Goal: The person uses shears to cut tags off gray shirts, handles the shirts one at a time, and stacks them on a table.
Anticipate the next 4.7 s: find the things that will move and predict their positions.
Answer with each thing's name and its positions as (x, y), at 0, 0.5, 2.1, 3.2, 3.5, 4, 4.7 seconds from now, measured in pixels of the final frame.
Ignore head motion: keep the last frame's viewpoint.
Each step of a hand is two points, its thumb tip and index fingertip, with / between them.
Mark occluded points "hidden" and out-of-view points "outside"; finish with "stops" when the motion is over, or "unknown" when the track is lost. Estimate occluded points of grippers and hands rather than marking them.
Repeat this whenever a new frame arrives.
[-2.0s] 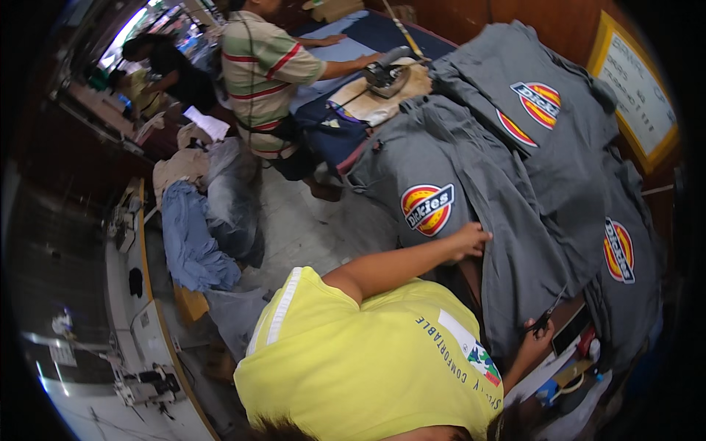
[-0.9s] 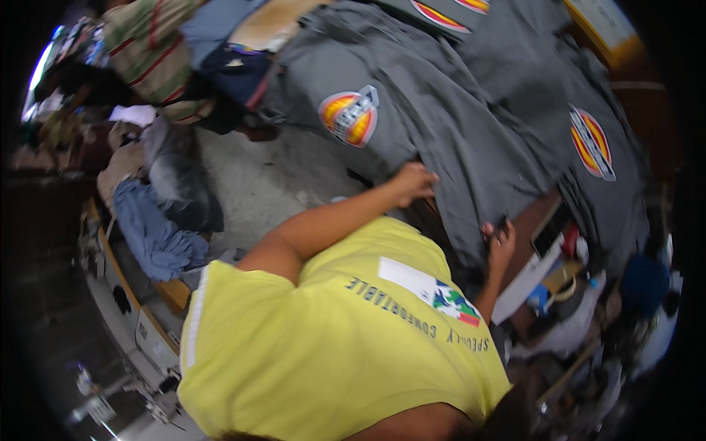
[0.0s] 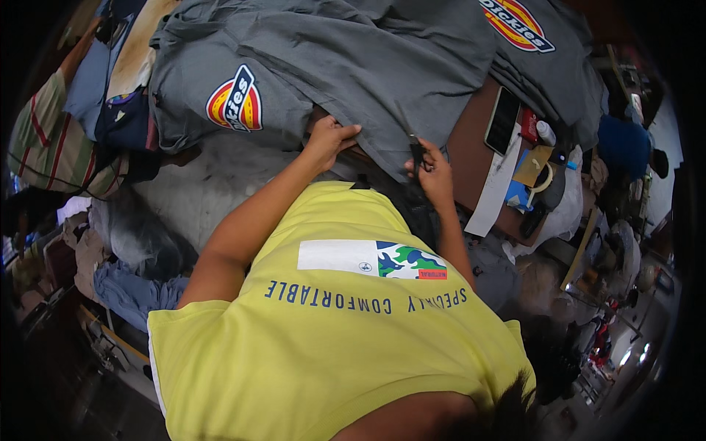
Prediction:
shears with black and red handles: (415, 144) (386, 144) (376, 128) (367, 117) (372, 124) (370, 117) (364, 109)
gray T-shirt: (386, 66) (386, 69) (384, 57) (379, 49) (377, 47) stops
left hand: (358, 124)/(354, 119) (356, 128)/(354, 121) (346, 117)/(345, 109) (331, 105)/(331, 96) (328, 100)/(326, 91) (328, 100)/(327, 90) (319, 92)/(318, 82)
right hand: (416, 164)/(418, 141) (389, 178)/(402, 145) (376, 163)/(389, 130) (363, 148)/(378, 116) (367, 152)/(382, 122) (364, 145)/(378, 116) (363, 137)/(373, 109)

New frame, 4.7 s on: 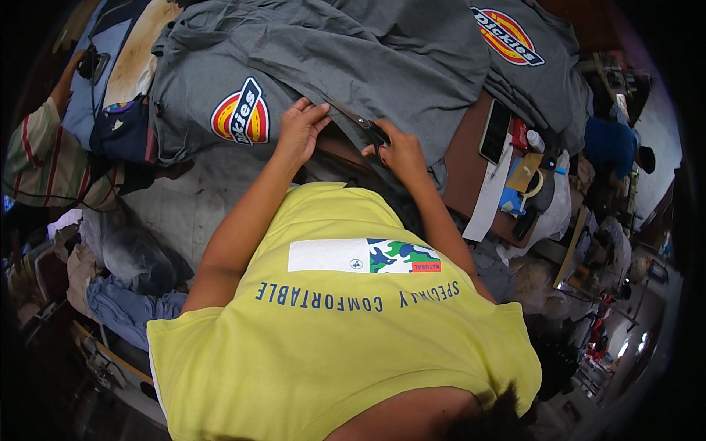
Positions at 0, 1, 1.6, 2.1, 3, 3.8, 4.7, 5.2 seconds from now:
shears with black and red handles: (363, 122) (350, 110) (339, 105) (349, 110) (470, 168) (465, 172) stops
gray T-shirt: (381, 60) (376, 55) (373, 54) (374, 55) (382, 79) (380, 86) (380, 82) (382, 87)
small piece of masking tape: hidden hidden hidden hidden hidden hidden (516, 208) (518, 222)
left hand: (326, 106)/(324, 96) (317, 102)/(313, 88) (316, 103)/(312, 90) (317, 106)/(313, 92) (274, 67)/(278, 55) (251, 76)/(245, 63) (247, 76)/(241, 64) (257, 72)/(257, 73)
right hand: (367, 150)/(377, 123) (355, 138)/(363, 112) (342, 136)/(356, 107) (345, 132)/(362, 104) (466, 187)/(475, 172) (528, 198)/(521, 199) (514, 211)/(513, 211) (516, 220)/(517, 221)

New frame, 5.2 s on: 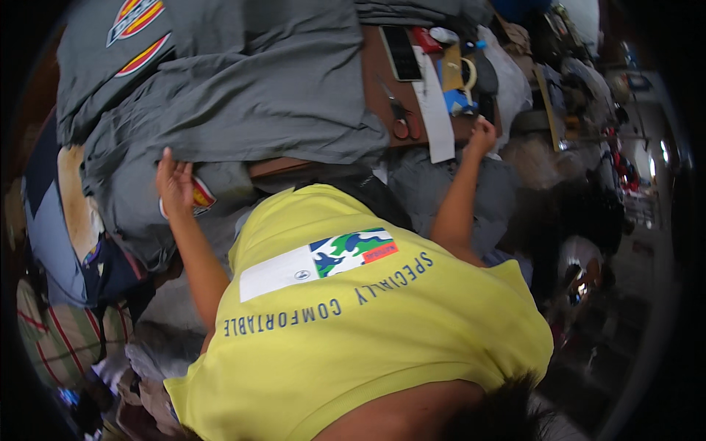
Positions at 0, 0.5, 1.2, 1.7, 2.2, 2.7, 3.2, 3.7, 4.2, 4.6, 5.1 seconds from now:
shears with black and red handles: (395, 107) (395, 107) (395, 107) (395, 107) (395, 107) (395, 107) (397, 108) (339, 142) (330, 141) (332, 144) (327, 134)
gray T-shirt: (276, 88) (256, 77) (252, 82) (256, 86) (255, 79) (257, 82) (259, 74) (270, 65) stops
small piece of masking tape: (481, 119) (261, 118) (197, 141) (197, 137) hidden hidden hidden hidden hidden hidden hidden
left hand: (169, 151)/(171, 151) (177, 142)/(184, 140) (172, 149)/(184, 142) (175, 144)/(184, 141) (144, 102)/(162, 92) (228, 143)/(226, 147) (274, 150)/(269, 139) (295, 137)/(286, 123) (297, 137)/(287, 123) (297, 138)/(286, 124) (300, 137)/(292, 125)
right hand: (478, 118)/(480, 119) (265, 120)/(263, 86) (195, 144)/(206, 117) (296, 124)/(293, 102) (420, 143)/(424, 137) (365, 123)/(367, 116) (403, 131)/(407, 111) (349, 181)/(351, 138) (338, 175)/(336, 140) (342, 170)/(340, 142) (337, 166)/(335, 129)

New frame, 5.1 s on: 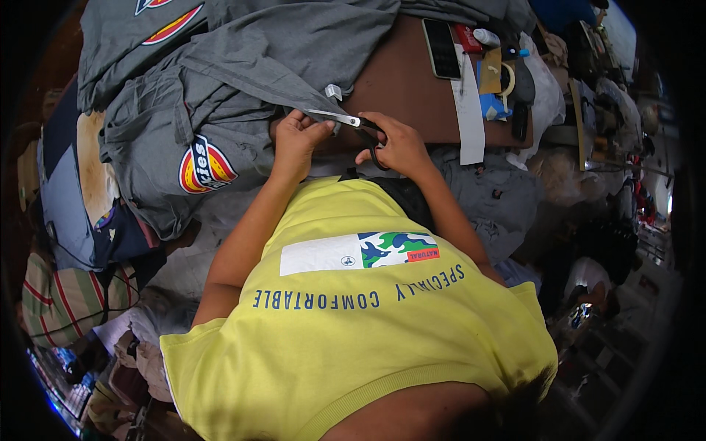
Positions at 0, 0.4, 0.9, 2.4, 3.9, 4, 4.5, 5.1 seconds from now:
shears with black and red handles: (359, 122) (361, 128) (353, 121) (344, 116) hidden (453, 123) stops
gray T-shirt: (306, 44) (301, 46) (301, 45) (301, 49) (312, 59) (309, 51) (313, 63) (304, 58)
small piece of masking tape: hidden hidden hidden hidden (241, 107) (243, 88) stops
left hand: (330, 122)/(324, 109) (320, 114)/(315, 104) (318, 113)/(309, 99) (321, 120)/(313, 104) (202, 148)/(198, 139) (202, 133)/(197, 130) (205, 126)/(204, 121) (193, 114)/(197, 120)
right hand: (365, 156)/(367, 118) (365, 156)/(369, 123) (367, 146)/(362, 116) (349, 142)/(353, 113) (490, 101)/(487, 95) (471, 86)/(468, 84) (425, 97)/(430, 88) (449, 92)/(455, 90)

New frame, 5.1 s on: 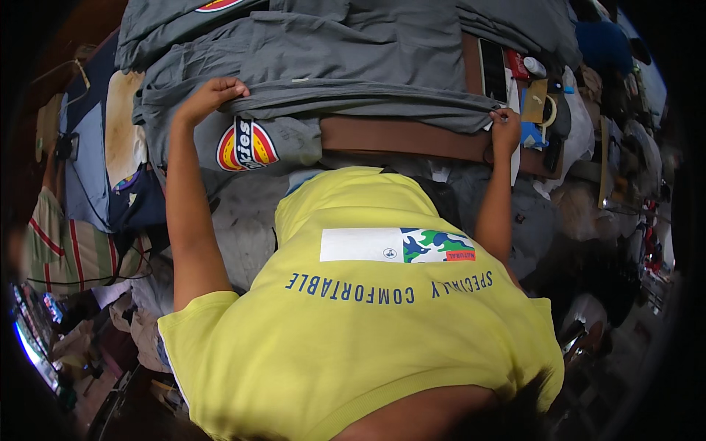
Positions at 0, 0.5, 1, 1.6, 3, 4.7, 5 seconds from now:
gray T-shirt: (364, 55) (367, 57) (365, 47) (353, 56) (455, 132) (501, 217) (508, 260)
left hand: (242, 91)/(244, 97) (277, 111)/(280, 95) (236, 116)/(234, 104) (270, 35)/(246, 31) outside (541, 217)/(545, 214) (523, 319)/(532, 318)
right hand: (493, 113)/(499, 112) (435, 126)/(432, 111) (481, 115)/(483, 109) (427, 63)/(431, 60) (603, 250)/(609, 226) (594, 206)/(610, 189) (504, 269)/(546, 206)

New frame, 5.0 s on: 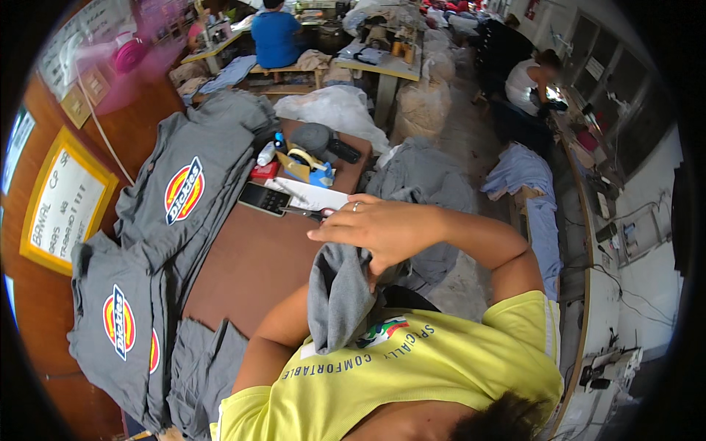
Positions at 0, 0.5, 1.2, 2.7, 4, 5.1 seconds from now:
gray T-shirt: (342, 292) (394, 211) (337, 36) (430, 247) (419, 227) (482, 267)
left hand: (395, 286)/(408, 268) (348, 181)/(350, 175) (260, 234)/(253, 229) (252, 234)/(244, 230) (374, 244)/(379, 230) (397, 250)/(405, 241)
right hand: (373, 278)/(317, 240) (422, 172)/(418, 162) (324, 10)/(326, 5) (452, 250)/(452, 261) (459, 216)/(461, 223) (589, 217)/(595, 216)

